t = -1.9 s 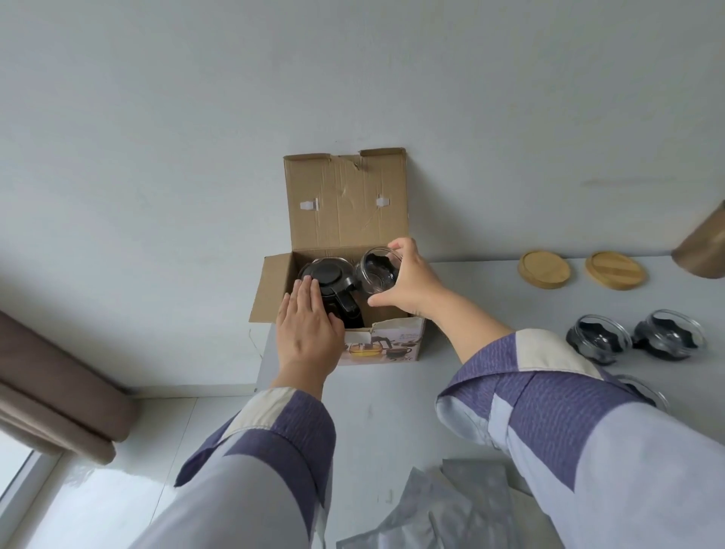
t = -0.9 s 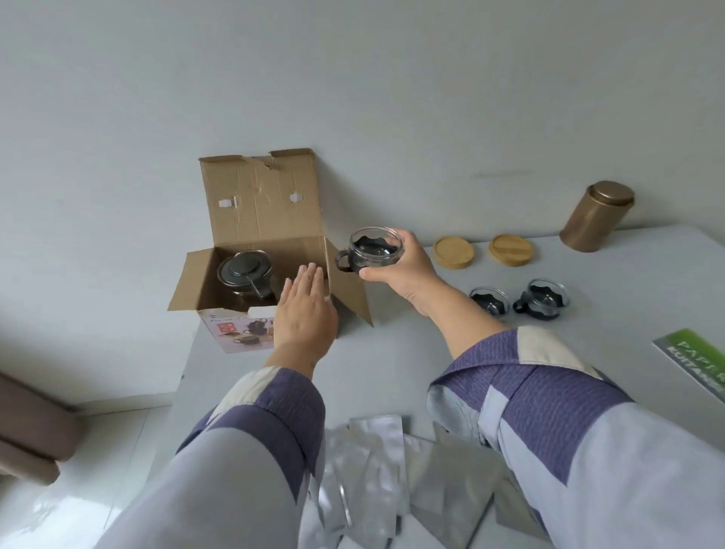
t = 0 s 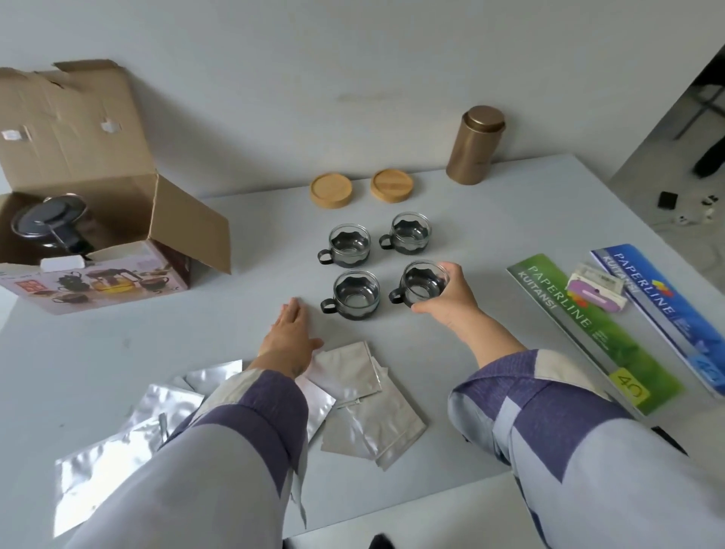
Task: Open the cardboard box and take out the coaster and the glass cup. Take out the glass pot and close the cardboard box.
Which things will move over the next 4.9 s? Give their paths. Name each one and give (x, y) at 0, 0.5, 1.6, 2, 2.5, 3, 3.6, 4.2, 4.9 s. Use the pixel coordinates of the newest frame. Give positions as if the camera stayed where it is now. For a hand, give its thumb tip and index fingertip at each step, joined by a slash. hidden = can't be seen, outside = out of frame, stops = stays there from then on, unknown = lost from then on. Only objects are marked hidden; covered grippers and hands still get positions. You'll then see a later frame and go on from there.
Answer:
glass pot with black lid and handle: (59, 226) (59, 226) (59, 226) (59, 226) (65, 223) (89, 149) (235, 192) (235, 189) (228, 191)
left hand: (318, 336)/(299, 294) (317, 336)/(298, 297) (24, 269)/(23, 224) outside outside outside (2, 259)/outside outside outside
right hand: (410, 307)/(435, 267) (409, 309)/(429, 265) (142, 237)/(130, 228) (58, 239)/(81, 250) (84, 243)/(99, 246) (91, 145)/(118, 155) (242, 196)/(266, 197) (241, 201)/(259, 206) (170, 216)/(186, 215)

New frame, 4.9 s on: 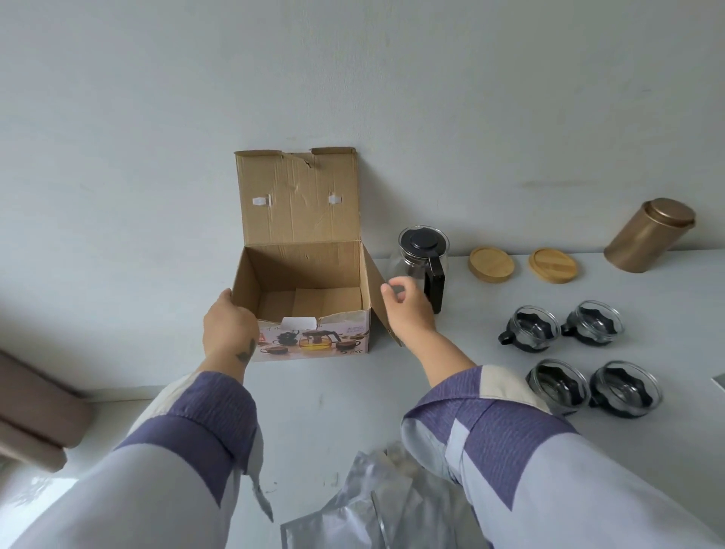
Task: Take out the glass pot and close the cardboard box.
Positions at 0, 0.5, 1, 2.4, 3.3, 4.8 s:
red cardboard box: (306, 298) (259, 319) (248, 322) (280, 307) (270, 315) (279, 304)
left hand: (230, 317)/(228, 293) (176, 352)/(172, 325) (173, 352)/(172, 323) (219, 307)/(207, 287) (209, 311)/(180, 276) (207, 321)/(212, 297)
right hand: (385, 285)/(390, 283) (347, 313)/(370, 318) (303, 280)/(305, 259) (319, 238)/(334, 227) (335, 301)/(318, 263) (336, 306)/(324, 291)

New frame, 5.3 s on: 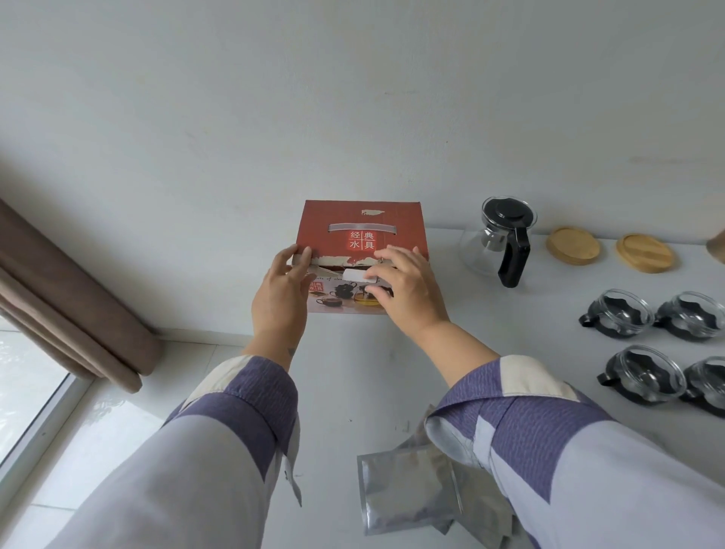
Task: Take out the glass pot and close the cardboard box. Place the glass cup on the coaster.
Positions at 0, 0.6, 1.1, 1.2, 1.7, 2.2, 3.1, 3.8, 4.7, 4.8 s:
red cardboard box: (361, 257) (359, 257) (370, 238) (371, 231) (371, 223) (362, 220) stops
round wooden coaster: (573, 245) (573, 245) (573, 245) (573, 245) (573, 245) (573, 245) (574, 240) (595, 274) (602, 278) (602, 278)
left hand: (308, 275)/(308, 249) (311, 283)/(305, 246) (320, 246)/(297, 221) (323, 239)/(312, 221) (329, 255)/(301, 214) (488, 303)/(472, 269) (551, 339)/(509, 284) (553, 338)/(510, 283) (558, 339)/(548, 297) (564, 348)/(553, 309)
right hand: (371, 293)/(370, 280) (366, 274)/(374, 257) (414, 258)/(418, 224) (417, 247)/(419, 217) (442, 253)/(426, 203) (577, 253)/(550, 243) (557, 248)/(582, 238) (582, 275)/(591, 273) (652, 303)/(655, 274) (656, 329)/(664, 291)

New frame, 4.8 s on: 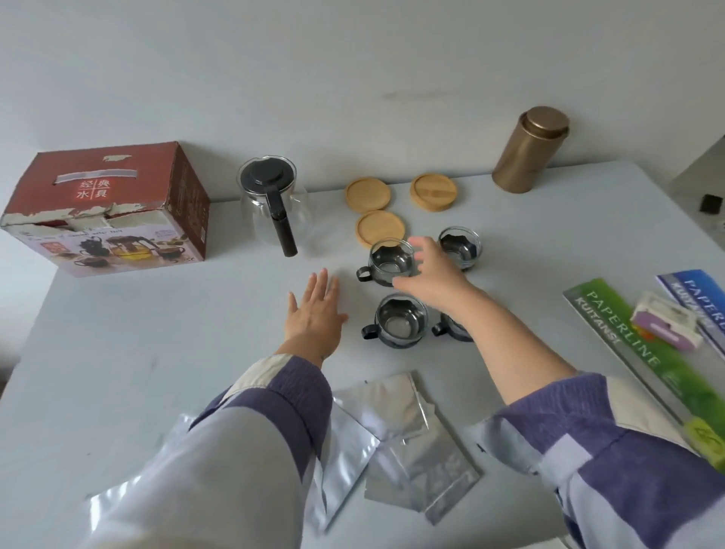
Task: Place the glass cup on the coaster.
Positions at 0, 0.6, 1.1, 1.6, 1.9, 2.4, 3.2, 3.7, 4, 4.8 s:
glass cup with black handle: (400, 320) (398, 319) (402, 307) (396, 199) (374, 184) (366, 184) stops
glass cup with black handle: (391, 263) (391, 263) (391, 263) (391, 263) (391, 263) (391, 263) (392, 261) (392, 263) (389, 245) (381, 221)
left hand: (343, 310)/(332, 272) (348, 325)/(333, 288) (349, 318)/(332, 287) (355, 289)/(336, 262) stops
right hand: (393, 279)/(409, 236) (378, 334)/(423, 288) (380, 321)/(421, 281) (373, 216)/(409, 191) (356, 195)/(387, 176) (348, 198)/(381, 176) (377, 272)/(419, 236) (372, 281)/(409, 255) (367, 260)/(403, 237) (363, 237)/(398, 214)

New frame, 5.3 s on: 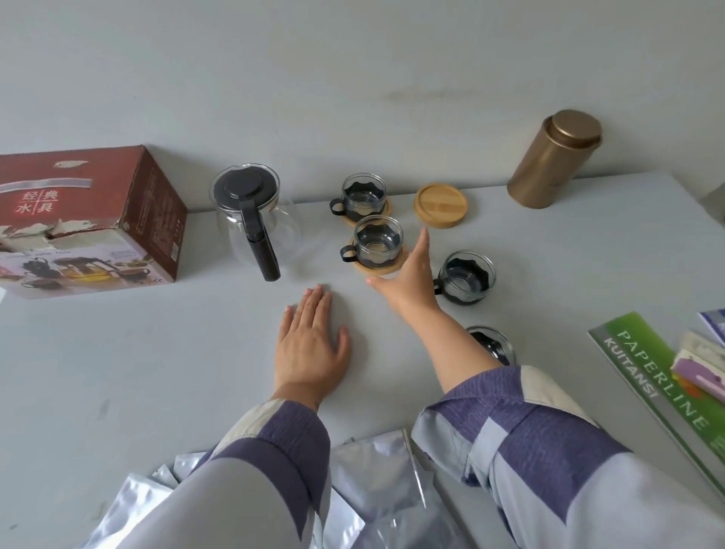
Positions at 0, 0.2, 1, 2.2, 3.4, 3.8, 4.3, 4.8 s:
glass cup with black handle: (491, 348) (491, 348) (491, 348) (491, 348) (491, 348) (485, 359) (510, 251) (454, 189)
round wooden coaster: (441, 204) (441, 204) (443, 201) (472, 232) (485, 240) stops
left hand: (342, 326)/(325, 288) (346, 324)/(329, 286) (418, 315)/(402, 280) (421, 315)/(403, 280) (423, 319)/(401, 279) (421, 317)/(401, 280) (436, 312)/(418, 278) (441, 312)/(420, 277)
right hand: (366, 280)/(423, 232) (404, 263)/(439, 218) (423, 221)/(447, 185) (472, 254)/(471, 222) (485, 403)/(498, 335) (462, 388)/(484, 340) (491, 280)/(514, 236) (440, 204)/(461, 181)

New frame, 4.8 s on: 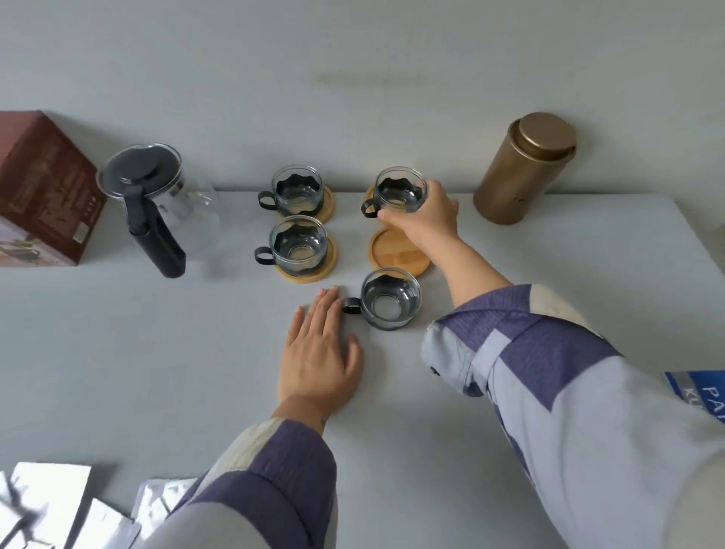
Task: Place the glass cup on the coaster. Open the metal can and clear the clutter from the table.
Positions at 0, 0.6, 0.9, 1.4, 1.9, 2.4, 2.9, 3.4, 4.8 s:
glass cup with black handle: (390, 299) (390, 299) (390, 299) (390, 300) (395, 286) (407, 242) stops
left hand: (352, 335)/(341, 291) (353, 335)/(339, 293) (352, 335)/(339, 292) (347, 338)/(338, 291) (347, 339)/(340, 291) (348, 340)/(342, 293) (347, 340)/(341, 294) (450, 302)/(447, 276) (553, 186)/(511, 148)
right hand: (378, 209)/(412, 185) (409, 212)/(449, 179) (440, 298)/(430, 245) (365, 327)/(415, 280) (371, 309)/(404, 276) (383, 261)/(415, 231) (388, 276)/(438, 226) (542, 212)/(536, 191) (529, 123)/(517, 114)

